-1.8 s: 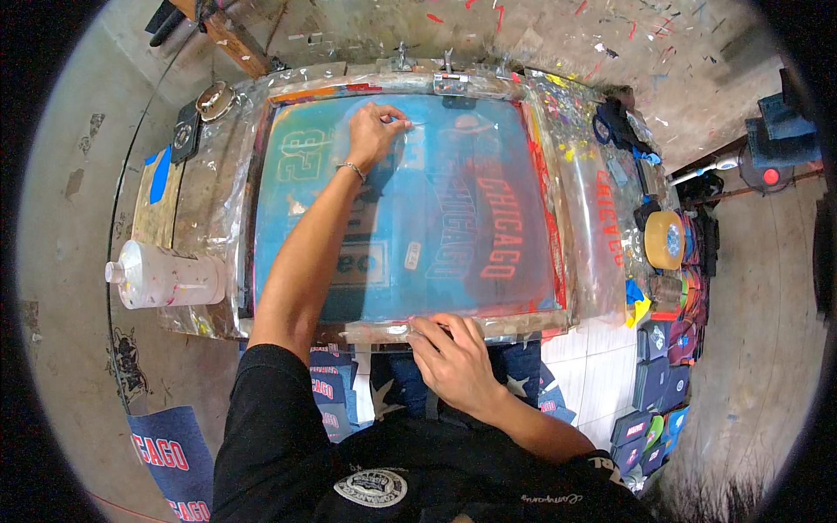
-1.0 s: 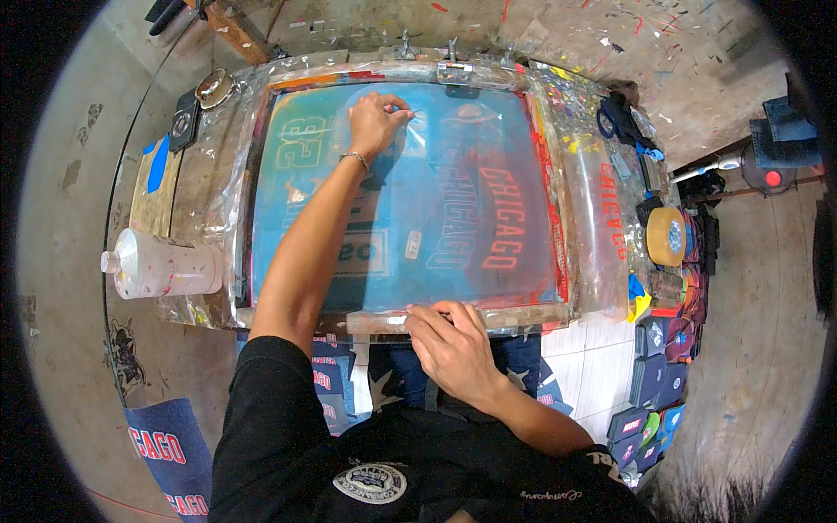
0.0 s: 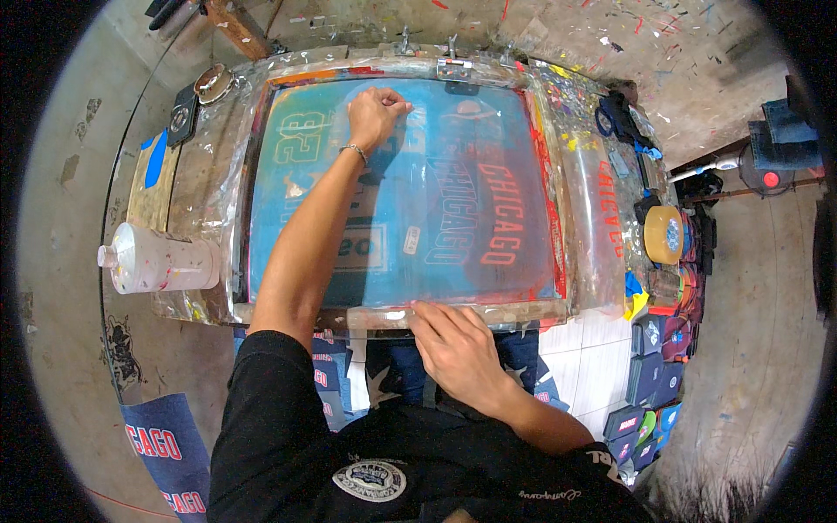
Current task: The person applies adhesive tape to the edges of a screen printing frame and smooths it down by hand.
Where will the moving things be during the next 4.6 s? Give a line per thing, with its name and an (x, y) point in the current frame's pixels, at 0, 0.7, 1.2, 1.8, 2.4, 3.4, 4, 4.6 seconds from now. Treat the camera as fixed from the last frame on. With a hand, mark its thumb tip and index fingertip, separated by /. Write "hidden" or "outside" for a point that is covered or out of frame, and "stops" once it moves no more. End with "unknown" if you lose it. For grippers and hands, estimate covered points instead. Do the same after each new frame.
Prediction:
left hand: (411, 107)/(400, 106) (411, 104)/(400, 102) (410, 108)/(399, 105) (410, 107)/(399, 104) (407, 107)/(392, 95) (410, 111)/(388, 89) (412, 198)/(382, 127) unknown
right hand: (423, 339)/(417, 319) (426, 338)/(421, 318) (421, 335)/(418, 321) (417, 341)/(411, 320) (416, 335)/(413, 317) (415, 325)/(413, 309) stops

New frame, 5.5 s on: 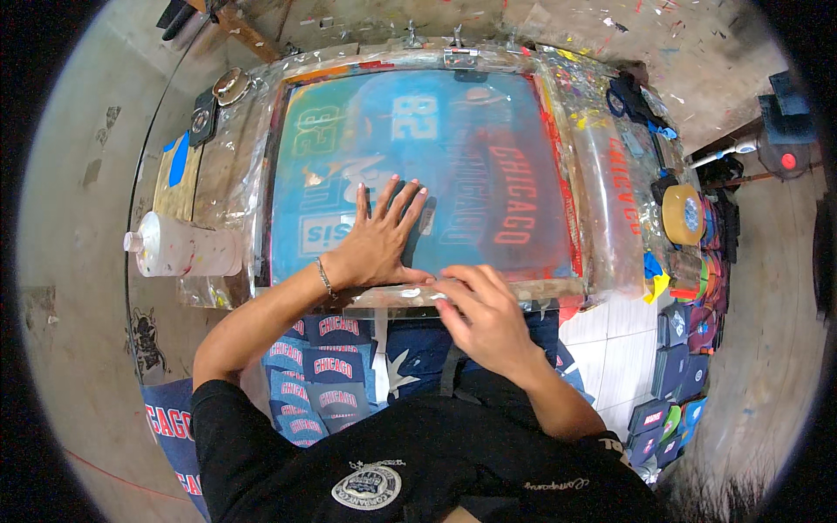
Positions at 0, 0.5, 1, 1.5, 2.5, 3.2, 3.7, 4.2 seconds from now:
roll of clear packing tape: (683, 214) (683, 214) (683, 214) (670, 213) (646, 338) (624, 336) (579, 385) (559, 384)
left hand: (427, 275)/(417, 192) (424, 288)/(419, 220) (426, 358)/(431, 307) (446, 375)/(441, 350) (632, 364)/(649, 321) (608, 348)/(613, 340) (566, 392)/(571, 387) (559, 390)/(567, 358)
right hand: (444, 304)/(441, 285) (513, 305)/(516, 289) (658, 249)/(664, 236) (664, 189)/(665, 188) (650, 341)/(649, 334) (618, 350)/(617, 340) (568, 398)/(579, 355) (551, 378)/(550, 359)

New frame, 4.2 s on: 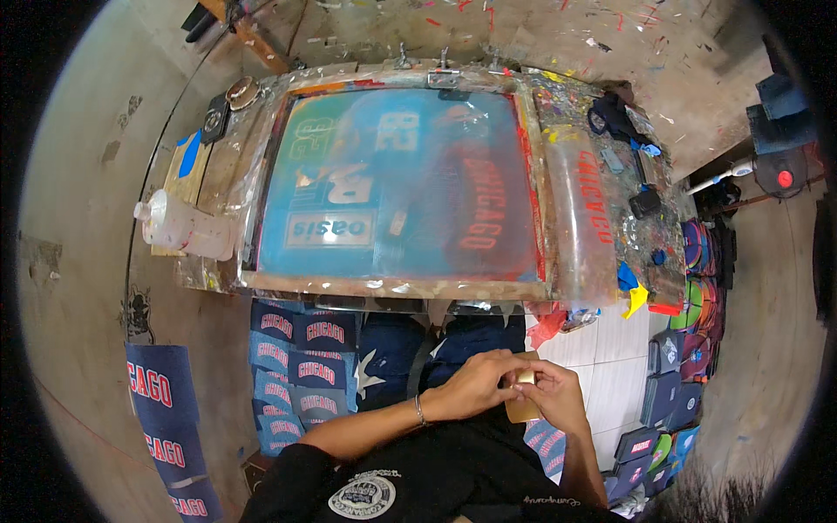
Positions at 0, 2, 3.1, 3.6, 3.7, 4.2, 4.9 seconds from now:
roll of clear packing tape: (523, 390) (595, 415) (677, 218) stops
strip of clear tape: hidden hidden (216, 448) (235, 474) (226, 466) (264, 432) (373, 199)
right hand: (518, 386)/(519, 367) (593, 485)/(602, 458) (656, 224)/(662, 200) (648, 265)/(672, 222) (608, 390)/(632, 314) (524, 480)/(526, 462) (355, 409)/(369, 314)

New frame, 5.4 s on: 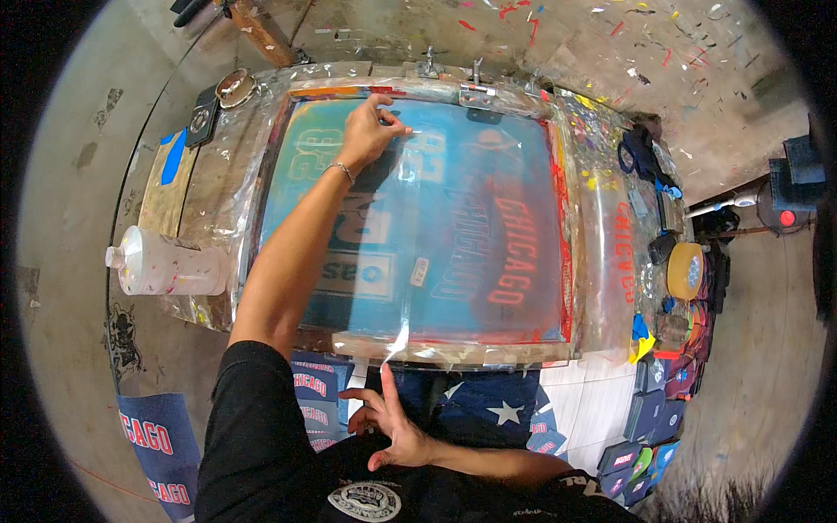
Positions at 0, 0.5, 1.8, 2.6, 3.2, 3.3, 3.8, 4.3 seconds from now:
roll of clear packing tape: (685, 271) (685, 271) (685, 271) (680, 265) (683, 274) (689, 282) (598, 432) (528, 438)
strip of clear tape: (400, 242) (395, 243) (399, 234) (400, 222) stops
left hand: (409, 132)/(392, 105) (419, 153)/(390, 95) (394, 321)/(380, 225) (389, 425)/(382, 388) (403, 424)/(397, 396) (423, 426)/(416, 397) (589, 474)/(617, 430) (537, 436)/(544, 417)
right hand: (371, 468)/(388, 363) (366, 466)/(385, 363) (347, 464)/(337, 392) (669, 262)/(678, 237) (681, 253)/(680, 249) (691, 266)/(691, 261) (608, 437)/(612, 429) (539, 430)/(541, 410)

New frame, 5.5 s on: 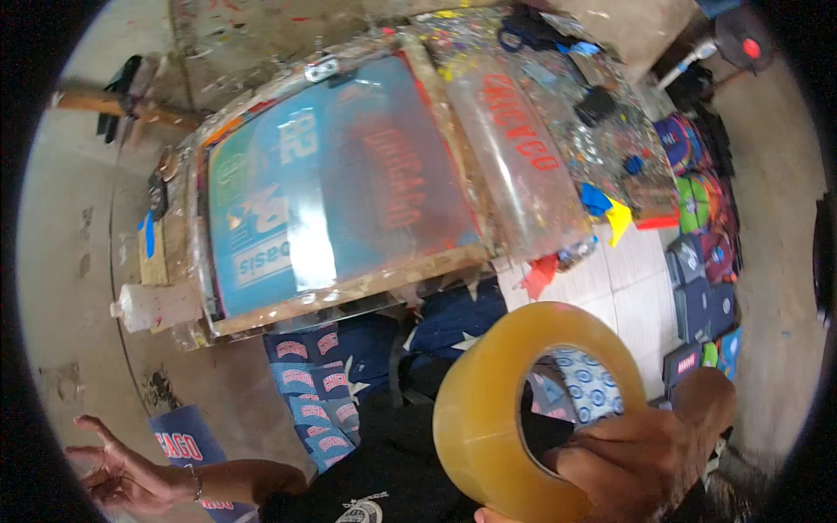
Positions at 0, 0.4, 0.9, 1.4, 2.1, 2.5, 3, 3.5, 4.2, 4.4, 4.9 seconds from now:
roll of clear packing tape: (539, 412) (544, 401) (653, 136) stops
strip of clear tape: hidden hidden (261, 467) (262, 441) (379, 160) (417, 176) (410, 174) (401, 175) (397, 179) (397, 166) (399, 167)
right hand: (529, 508)/(532, 493) (577, 479)/(581, 456) (641, 133)/(642, 122) (606, 250)/(633, 154) (452, 382)/(461, 300) (404, 373)/(436, 289) (395, 369)/(429, 284) (392, 365)/(421, 281) (389, 341)/(424, 268) (386, 335)/(406, 275) (403, 338)/(396, 302)

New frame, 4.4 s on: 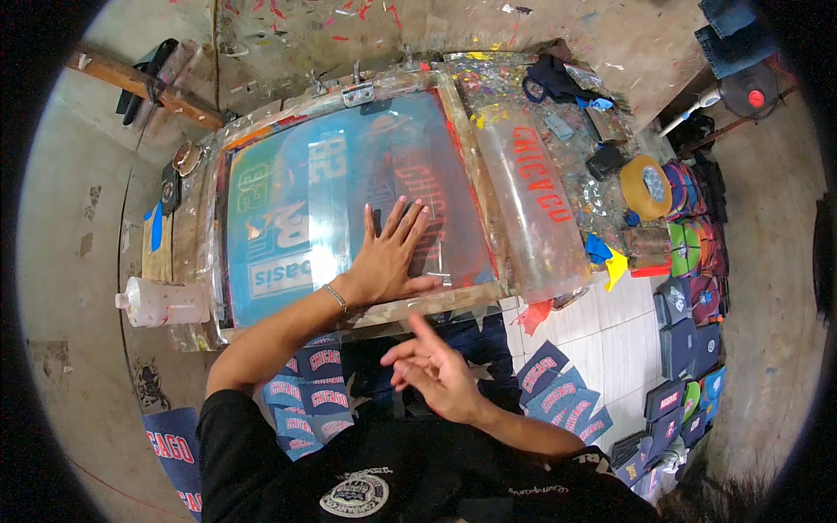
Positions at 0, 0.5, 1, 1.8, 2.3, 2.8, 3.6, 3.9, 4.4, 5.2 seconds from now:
roll of clear packing tape: (646, 187) (646, 187) (646, 187) (646, 187) (646, 187) (646, 187) (639, 181) (641, 186) (637, 191) (663, 182)
left hand: (435, 280)/(421, 209) (446, 270)/(415, 181) (435, 172)/(375, 119) (444, 250)/(416, 184) (447, 283)/(434, 216) (445, 374)/(447, 327) (420, 392)/(412, 369) (421, 392)/(413, 374) (416, 388)/(410, 371) (467, 399)/(460, 369)
right hand: (403, 360)/(421, 305) (415, 364)/(410, 330) (438, 359)/(431, 334) (474, 347)/(467, 327) (482, 350)/(475, 332) (568, 304)/(568, 281) (640, 206)/(648, 185) (646, 187)/(651, 158) (635, 177)/(636, 168) (676, 177)/(674, 177)

